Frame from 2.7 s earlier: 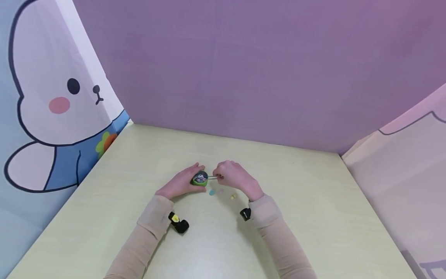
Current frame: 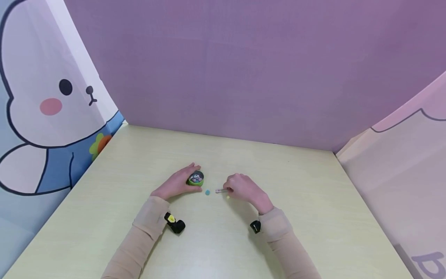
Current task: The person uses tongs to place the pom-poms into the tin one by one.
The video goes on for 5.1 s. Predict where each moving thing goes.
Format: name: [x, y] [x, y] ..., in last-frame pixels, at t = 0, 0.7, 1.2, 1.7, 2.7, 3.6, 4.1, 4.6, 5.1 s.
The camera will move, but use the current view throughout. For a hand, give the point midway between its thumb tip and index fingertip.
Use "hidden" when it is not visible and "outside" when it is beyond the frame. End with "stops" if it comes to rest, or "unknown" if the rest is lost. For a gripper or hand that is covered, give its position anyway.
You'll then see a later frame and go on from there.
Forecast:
small metal tongs: [222, 191] [222, 188] [219, 185] [216, 181] [208, 177] [208, 176] [211, 177] [216, 180] [223, 185]
pale pink pom-pom: [217, 191] [216, 189] [213, 185] [210, 181] [201, 177] hidden hidden hidden hidden
right hand: [228, 193] [229, 190] [227, 186] [223, 182] [214, 179] [212, 177] [216, 178] [224, 181] [231, 187]

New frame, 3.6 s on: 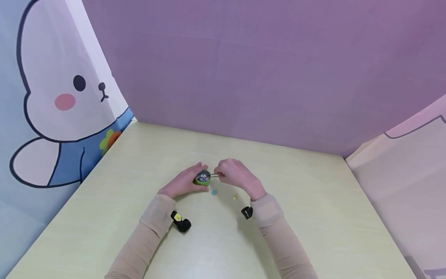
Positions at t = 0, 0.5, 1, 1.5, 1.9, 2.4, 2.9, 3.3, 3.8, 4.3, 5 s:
small metal tongs: [215, 176] [218, 177] [223, 180] [230, 186] [237, 190] [242, 194] [244, 196] [244, 197] [244, 196] [243, 195] [239, 190]
right hand: [219, 177] [224, 178] [231, 182] [238, 188] [245, 194] [250, 198] [252, 200] [254, 200] [252, 199] [252, 198] [247, 193]

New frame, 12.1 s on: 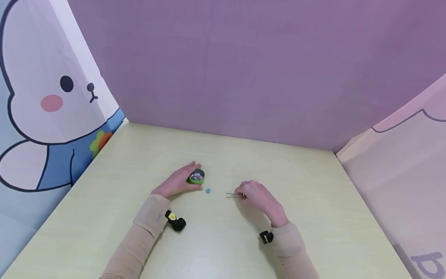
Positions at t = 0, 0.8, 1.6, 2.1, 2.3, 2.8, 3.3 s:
small metal tongs: [233, 195] [234, 196] [231, 194] [228, 190] [227, 189] [221, 184] [217, 180]
yellow pom-pom: [229, 195] [228, 196] [225, 194] [222, 190] [220, 189] [215, 183] [210, 181]
right hand: [242, 198] [242, 199] [237, 196] [235, 193] [235, 191] [230, 186] [223, 182]

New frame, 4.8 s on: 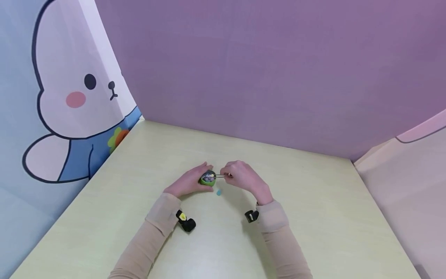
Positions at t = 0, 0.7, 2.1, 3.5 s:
small metal tongs: [220, 176] [221, 177] [228, 190] [225, 194]
right hand: [223, 177] [226, 178] [232, 193] [231, 195]

